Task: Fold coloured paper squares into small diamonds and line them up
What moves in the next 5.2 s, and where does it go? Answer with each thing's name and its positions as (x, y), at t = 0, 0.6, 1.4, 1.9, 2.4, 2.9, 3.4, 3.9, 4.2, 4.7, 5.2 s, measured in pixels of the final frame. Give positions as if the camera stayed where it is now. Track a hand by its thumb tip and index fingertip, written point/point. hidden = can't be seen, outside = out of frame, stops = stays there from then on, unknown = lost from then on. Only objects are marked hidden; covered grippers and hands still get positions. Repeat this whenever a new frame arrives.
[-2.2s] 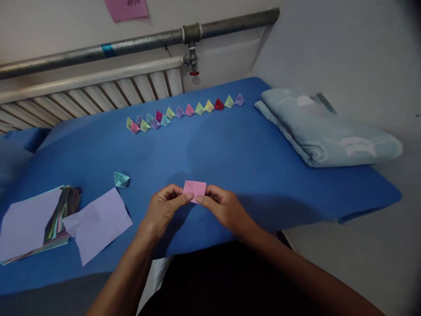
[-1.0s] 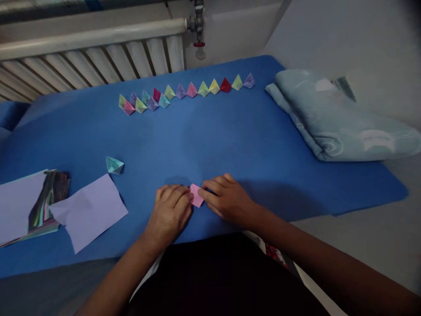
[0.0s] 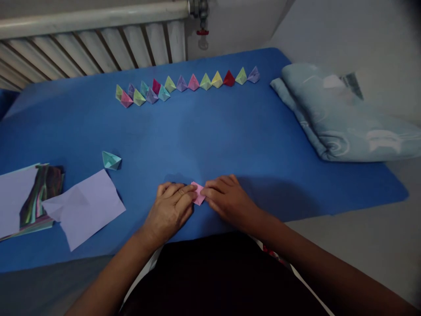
left hand: (192, 200)/(199, 196) (195, 197)/(198, 193) (187, 186)/(192, 182) (192, 183)/(197, 177) (194, 182)/(196, 187) (192, 182)/(197, 186) (190, 190)/(198, 186) (193, 189)/(195, 189) (192, 187)/(193, 189) (195, 185)/(193, 189) (193, 186)/(185, 186)
right hand: (208, 195)/(202, 196) (206, 193)/(204, 195) (206, 191)/(205, 195) (208, 192)/(206, 196) (208, 193)/(206, 196) (205, 190)/(208, 195) (204, 189)/(207, 194) stops

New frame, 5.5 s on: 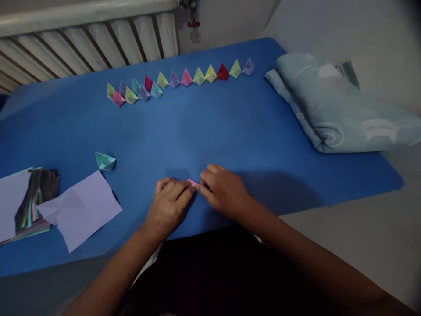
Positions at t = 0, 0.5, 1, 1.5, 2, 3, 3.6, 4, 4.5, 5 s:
pink origami paper: (193, 184) (193, 186) (192, 185) (190, 187) (194, 186) (193, 178) (194, 185) (192, 186) (195, 192) (197, 194)
left hand: (190, 192)/(196, 188) (184, 200)/(194, 188) (181, 202)/(194, 189) (169, 206)/(184, 193) (193, 191)/(192, 187) (191, 179)/(193, 172) (194, 184)/(191, 179) (198, 194)/(188, 177) (198, 196)/(196, 202) (199, 199)/(194, 209)
right hand: (198, 183)/(204, 187) (208, 179)/(212, 181) (198, 186)/(201, 185) (199, 186)/(201, 184) (203, 184)/(202, 180) (195, 180)/(195, 178) (203, 184)/(193, 187) (192, 186)/(192, 187) (193, 185)/(194, 191) (197, 183)/(200, 192)

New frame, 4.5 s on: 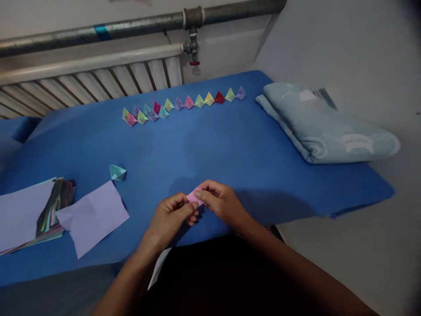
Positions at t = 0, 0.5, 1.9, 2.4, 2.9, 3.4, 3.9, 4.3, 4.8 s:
left hand: (199, 201)/(198, 208) (200, 204)/(196, 214) (192, 212)/(201, 207) (193, 210)/(197, 204) (190, 209)/(196, 206) (192, 204)/(193, 204) (192, 199)/(191, 205) (191, 200)/(189, 205) (189, 200)/(186, 202)
right hand: (195, 191)/(196, 197) (198, 190)/(201, 198) (198, 199)/(197, 203) (200, 208)/(195, 205) (203, 207)/(201, 211) (201, 200)/(203, 206) (201, 196)/(203, 204) (200, 199)/(203, 205) (198, 199)/(201, 201)

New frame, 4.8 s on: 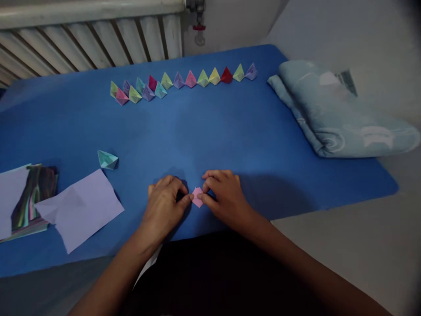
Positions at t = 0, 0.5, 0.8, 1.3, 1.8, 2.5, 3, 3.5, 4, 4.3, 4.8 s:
pink origami paper: (197, 197) (198, 198) (200, 199) (201, 199) (197, 197) (205, 191) (202, 186) stops
left hand: (191, 193)/(187, 195) (191, 192)/(185, 194) (200, 191)/(203, 197) (200, 194)/(201, 194) (194, 200)/(195, 199) (205, 190)/(204, 188) (200, 187)/(202, 186) (198, 193)/(203, 186) (195, 193)/(200, 189) (195, 190)/(198, 187) (196, 185)/(196, 188)
right hand: (200, 192)/(204, 194) (204, 193)/(206, 192) (203, 194)/(208, 193) (215, 194)/(216, 191) (214, 196)/(214, 193) (206, 187)/(207, 197) (206, 186)/(205, 190) (207, 192)/(201, 190) (209, 192)/(203, 191) (208, 185)/(206, 189) (207, 182)/(208, 188)

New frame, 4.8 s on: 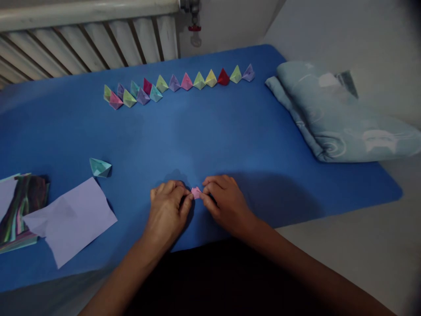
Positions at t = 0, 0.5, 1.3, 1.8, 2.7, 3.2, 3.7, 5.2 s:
pink origami paper: (195, 193) (195, 193) (194, 194) (195, 193) (195, 193) (196, 194) (197, 200) (189, 182)
left hand: (190, 194)/(191, 196) (189, 192)/(188, 198) (189, 190)/(184, 197) (187, 193)/(180, 196) (187, 196)/(185, 197) (189, 199)/(187, 193) (194, 204)/(193, 202) (190, 185)/(189, 180)
right hand: (202, 191)/(203, 197) (202, 191)/(204, 197) (197, 190)/(202, 194) (205, 190)/(207, 193) (207, 191)/(206, 192) (204, 195)/(201, 191) (205, 200)/(198, 199) (203, 188)/(197, 192)

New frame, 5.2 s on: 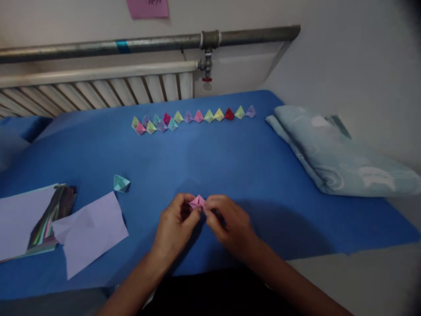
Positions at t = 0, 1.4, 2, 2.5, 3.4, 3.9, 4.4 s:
pink origami paper: (198, 203) (194, 163) (192, 169) (191, 172) (192, 173) (185, 164) (192, 167)
left hand: (199, 206)/(197, 201) (193, 163)/(197, 156) (190, 165)/(194, 167) (190, 166)/(191, 168) (188, 167)/(188, 174) (184, 158)/(181, 163) (188, 164)/(185, 164)
right hand: (210, 209)/(205, 213) (195, 162)/(193, 163) (194, 164)/(193, 171) (193, 167)/(191, 171) (193, 167)/(192, 172) (192, 168)/(190, 163) (198, 165)/(195, 162)

